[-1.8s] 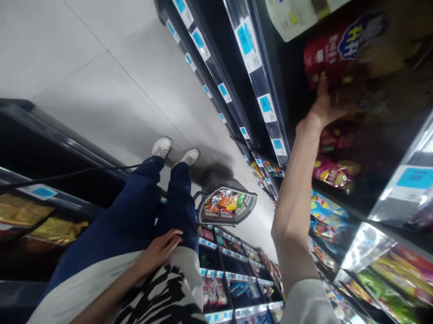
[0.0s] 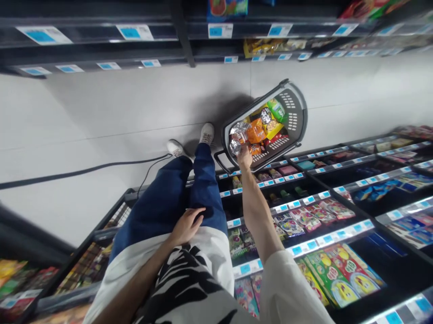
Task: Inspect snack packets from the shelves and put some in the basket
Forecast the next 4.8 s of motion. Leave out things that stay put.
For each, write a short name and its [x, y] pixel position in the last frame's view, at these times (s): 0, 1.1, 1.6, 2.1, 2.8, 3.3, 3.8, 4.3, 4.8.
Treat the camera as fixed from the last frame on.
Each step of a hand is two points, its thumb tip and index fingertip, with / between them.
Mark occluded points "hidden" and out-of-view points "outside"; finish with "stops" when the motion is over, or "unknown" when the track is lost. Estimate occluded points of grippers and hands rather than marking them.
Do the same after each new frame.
red and yellow fries snack pouch: [237, 138] [233, 210] outside hidden hidden hidden hidden hidden hidden
left hand: [203, 216]/[207, 210] [177, 257]/[186, 247] unknown
right hand: [242, 153]/[241, 148] [239, 212]/[235, 218] outside unknown

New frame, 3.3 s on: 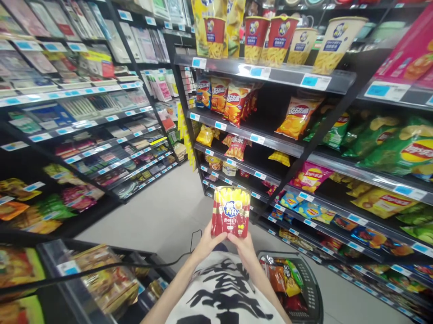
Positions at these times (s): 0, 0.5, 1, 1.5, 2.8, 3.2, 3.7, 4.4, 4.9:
right hand: [229, 233]/[229, 223] [233, 232]/[233, 228] [234, 231]/[233, 230] [238, 230]/[236, 230] [235, 232]/[234, 231] [239, 230]/[236, 231] [243, 227]/[237, 230] [245, 229]/[238, 232] [242, 230]/[240, 230]

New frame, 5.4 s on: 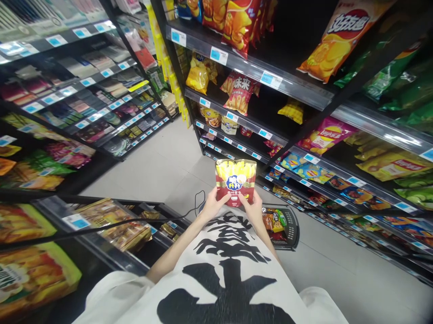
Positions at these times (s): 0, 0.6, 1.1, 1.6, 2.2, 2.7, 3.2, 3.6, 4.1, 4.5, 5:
red and yellow fries snack pouch: [235, 182] [236, 182] [235, 182] [235, 184] [235, 186] [235, 186] [235, 185] [237, 185] [235, 181] [222, 175] [220, 176]
left hand: [231, 193]/[229, 185] [228, 193]/[229, 185] [229, 191]/[230, 185] [228, 191]/[229, 188] [226, 189]/[228, 189] [226, 189]/[228, 190] [227, 190]/[228, 189] [227, 189]/[228, 185] [230, 197]/[228, 181] [208, 188]/[231, 184] [210, 189]/[228, 182]
right hand: [241, 195]/[243, 188] [242, 194]/[243, 188] [243, 193]/[243, 188] [242, 193]/[242, 190] [245, 192]/[241, 192] [245, 192]/[241, 192] [245, 192]/[242, 192] [247, 192]/[243, 192] [239, 198]/[237, 190] [230, 205]/[223, 198] [230, 205]/[222, 199]

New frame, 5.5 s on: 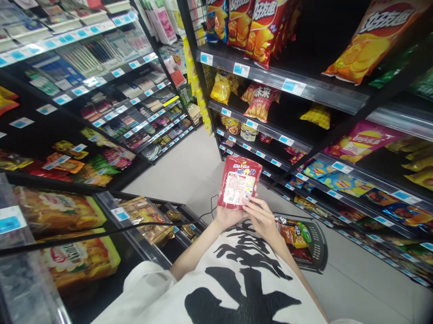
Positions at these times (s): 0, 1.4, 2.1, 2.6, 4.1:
right hand: [250, 213]/[242, 207] [255, 211]/[246, 209] [254, 214]/[245, 215] stops

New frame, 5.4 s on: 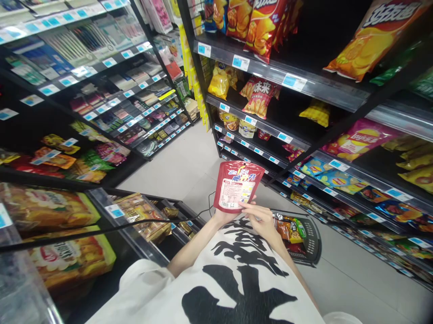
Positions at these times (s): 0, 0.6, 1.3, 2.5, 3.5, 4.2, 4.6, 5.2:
red and yellow fries snack pouch: [237, 186] [237, 187] [238, 187] [237, 187] [255, 195] stops
left hand: [230, 190]/[244, 185] [229, 191]/[243, 185] [230, 190]/[244, 184] [229, 192]/[246, 188] [249, 204]/[245, 192] [251, 202]/[247, 193] [249, 198]/[247, 193] [251, 208]/[247, 192]
right hand: [250, 211]/[242, 214] [250, 210]/[242, 214] [249, 211]/[242, 214] [250, 211]/[241, 213] [256, 202]/[257, 198] [256, 203]/[261, 197] [259, 201]/[261, 196] [255, 209]/[261, 198]

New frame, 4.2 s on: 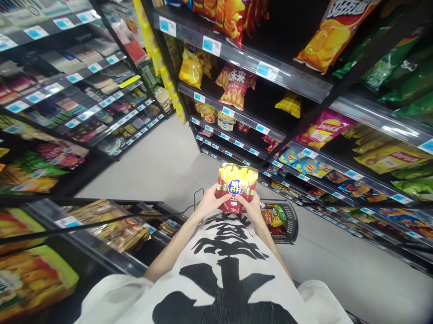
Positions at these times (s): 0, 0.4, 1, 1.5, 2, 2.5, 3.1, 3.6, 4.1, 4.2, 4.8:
left hand: [232, 195]/[228, 186] [229, 192]/[228, 186] [232, 201]/[228, 185] [229, 203]/[228, 186] [227, 200]/[227, 187] [228, 194]/[227, 186] [229, 195]/[227, 187] [229, 196]/[227, 187] [227, 196]/[226, 187] [228, 196]/[227, 188] [227, 201]/[227, 187]
right hand: [237, 196]/[242, 189] [240, 193]/[242, 188] [237, 201]/[242, 189] [236, 205]/[241, 192] [237, 200]/[242, 189] [239, 196]/[242, 188] [238, 197]/[240, 189] [235, 199]/[240, 189] [235, 199]/[240, 190] [235, 199]/[240, 189] [236, 205]/[242, 191]

